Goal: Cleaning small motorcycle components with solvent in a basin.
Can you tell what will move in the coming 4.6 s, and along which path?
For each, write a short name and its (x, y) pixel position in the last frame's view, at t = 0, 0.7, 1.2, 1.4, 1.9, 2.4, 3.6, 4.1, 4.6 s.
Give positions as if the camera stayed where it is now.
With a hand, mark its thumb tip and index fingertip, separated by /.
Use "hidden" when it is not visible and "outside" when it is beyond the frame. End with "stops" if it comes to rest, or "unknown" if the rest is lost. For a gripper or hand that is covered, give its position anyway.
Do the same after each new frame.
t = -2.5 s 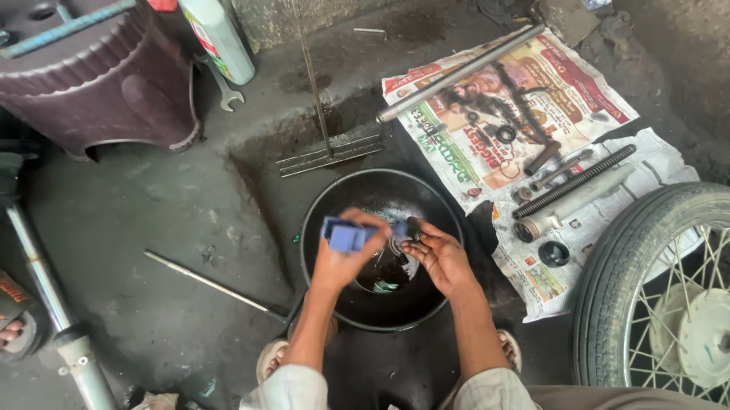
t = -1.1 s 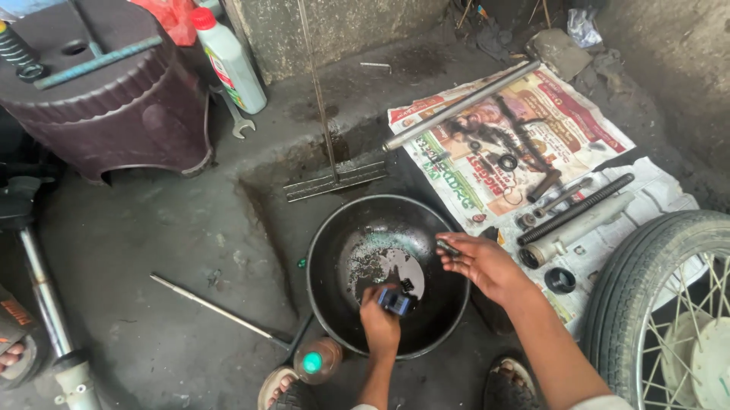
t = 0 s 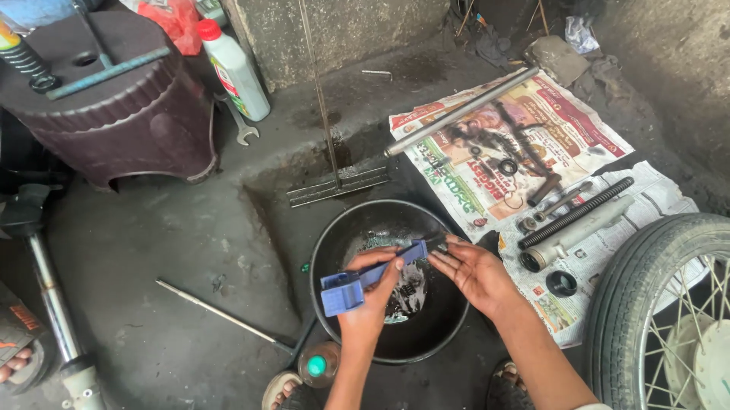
blue cleaning brush: (374, 273) (372, 285) (376, 289) (372, 291) (362, 285) (352, 275) (357, 291) (355, 284) (359, 300)
small dark metal sleeve: (437, 243) (430, 246) (431, 248) (431, 250) (432, 251) (436, 255) (431, 255) (432, 258) (432, 264)
left hand: (398, 264)/(390, 258) (392, 270)/(389, 263) (397, 276)/(394, 269) (392, 273)/(390, 268) (388, 271)/(387, 264) (377, 268)/(372, 265) (385, 276)/(382, 272) (389, 270)/(387, 266) (391, 283)/(387, 277)
right hand: (454, 247)/(443, 239) (448, 242)/(431, 236) (450, 245)/(435, 239) (450, 248)/(435, 242) (449, 249)/(435, 243) (451, 252)/(436, 247) (440, 254)/(429, 250) stops

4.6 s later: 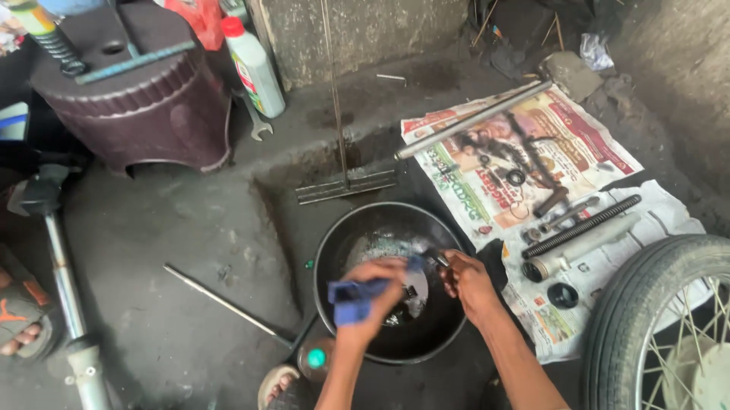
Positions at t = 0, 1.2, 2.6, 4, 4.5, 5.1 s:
blue cleaning brush: (367, 286) (395, 275) stops
clear plastic solvent bottle with green cap: (317, 356) (317, 356) (371, 107) (377, 112) (343, 103) (309, 83)
small dark metal sleeve: (438, 259) (428, 267) (417, 252) (417, 255) (423, 256) (419, 242)
left hand: (399, 272)/(396, 265) (351, 372)/(370, 365) (423, 193)/(358, 127) (417, 182)/(364, 125) (400, 173)/(345, 116) (381, 160)/(323, 94)
right hand: (448, 251)/(437, 250) (415, 272)/(417, 264) (408, 251)/(401, 242) (423, 246)/(413, 244) (438, 235)/(421, 242) (423, 243)/(416, 230)

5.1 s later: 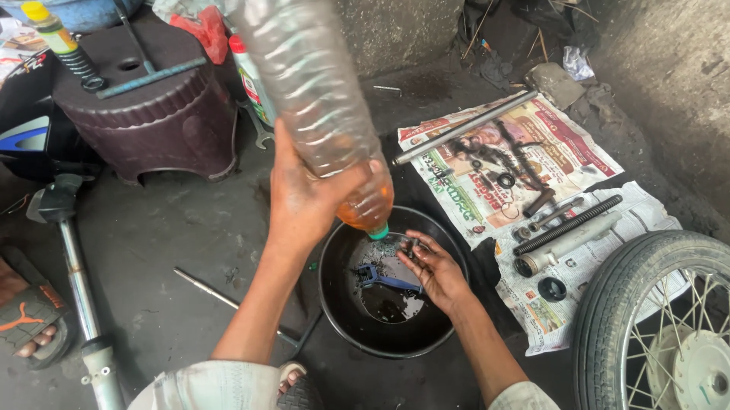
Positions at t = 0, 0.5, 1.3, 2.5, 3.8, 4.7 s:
clear plastic solvent bottle with green cap: (319, 108) (332, 115) (342, 113) (336, 114) (328, 112) (335, 118)
left hand: (376, 170)/(325, 115) (377, 168)/(322, 108) (381, 168)/(327, 105) (376, 171)/(322, 107) (366, 164)/(310, 99) (370, 171)/(316, 102)
right hand: (415, 248)/(408, 236) (411, 251)/(408, 239) (404, 258)/(411, 241) (415, 244)/(401, 242) (408, 243)/(401, 228) (408, 245)/(402, 231)

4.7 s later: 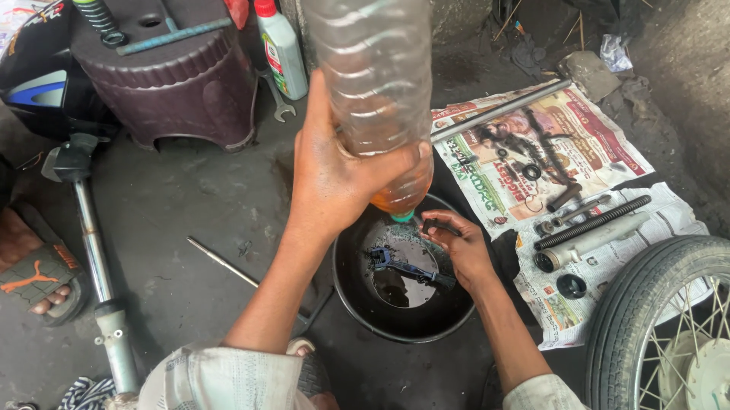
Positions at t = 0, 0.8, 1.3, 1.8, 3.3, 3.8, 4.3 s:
left hand: (421, 150)/(368, 67) (416, 143)/(354, 61) (418, 147)/(358, 66) (415, 143)/(351, 70) (423, 152)/(363, 72) (419, 149)/(357, 71) (419, 150)/(357, 70)

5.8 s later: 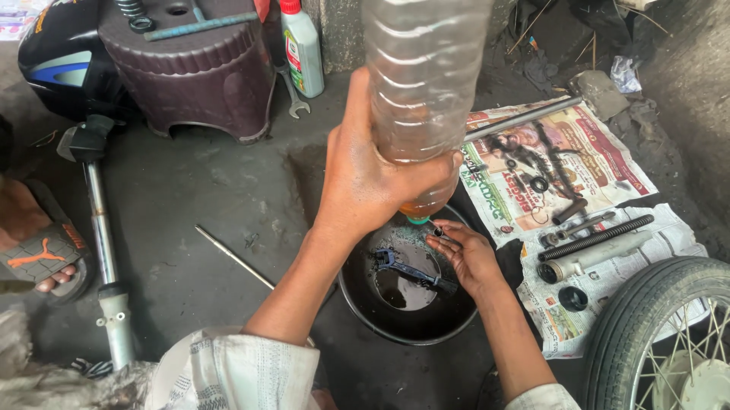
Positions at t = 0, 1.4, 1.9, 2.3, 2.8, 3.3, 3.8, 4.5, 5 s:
clear plastic solvent bottle with green cap: (422, 91) (436, 86) (416, 85) (308, 162) (265, 182) (272, 166) (283, 181) (305, 178) (306, 180)
small dark metal sleeve: (438, 232) (437, 232) (430, 235) (548, 105) (441, 290) (444, 272) (582, 221) (563, 202) (564, 200)
left hand: (456, 156)/(401, 69) (462, 158)/(407, 67) (447, 151)/(385, 68) (307, 133)/(318, 136) (237, 153)/(273, 150) (247, 147)/(280, 150) (255, 158)/(287, 160) (286, 150)/(307, 161) (287, 153)/(309, 163)
right hand: (449, 227)/(438, 224) (428, 242)/(434, 222) (428, 243)/(430, 227) (553, 144)/(535, 117) (450, 306)/(445, 295) (455, 295)/(457, 281) (579, 228)/(585, 223) (567, 213)/(572, 201) (571, 217)/(574, 198)

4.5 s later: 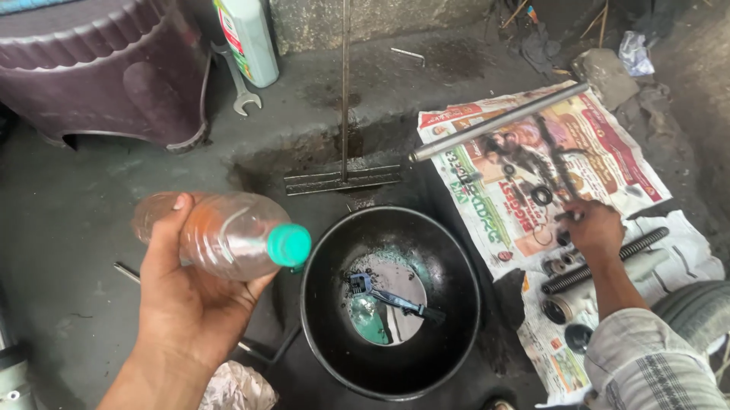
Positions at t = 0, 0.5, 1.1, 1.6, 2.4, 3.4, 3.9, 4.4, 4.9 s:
clear plastic solvent bottle with green cap: (219, 233) (223, 234) (245, 234) (236, 230) (327, 195) (389, 211) (384, 204) (394, 194) (350, 174)
small dark metal sleeve: (569, 216) (570, 212) hidden hidden (647, 317) stops
small dark metal ring: (509, 170) (509, 170) (512, 169) (515, 169) (422, 312) (406, 324) (400, 322) (399, 320) (394, 320)
left hand: (177, 200)/(225, 201) (182, 201)/(229, 203) (192, 206)/(242, 206) (201, 201)/(251, 202) (411, 279)/(306, 203) (452, 342)/(348, 205) (436, 329)/(349, 205) (420, 311)/(334, 199) (408, 292)/(317, 186)
right hand: (564, 216)/(570, 202) (568, 220)/(572, 197) (530, 185)/(527, 164) (510, 175)/(510, 169) (426, 291)/(418, 292) (409, 297)/(404, 291) (404, 303)/(397, 294) (407, 304)/(404, 293) (407, 301)/(402, 290)

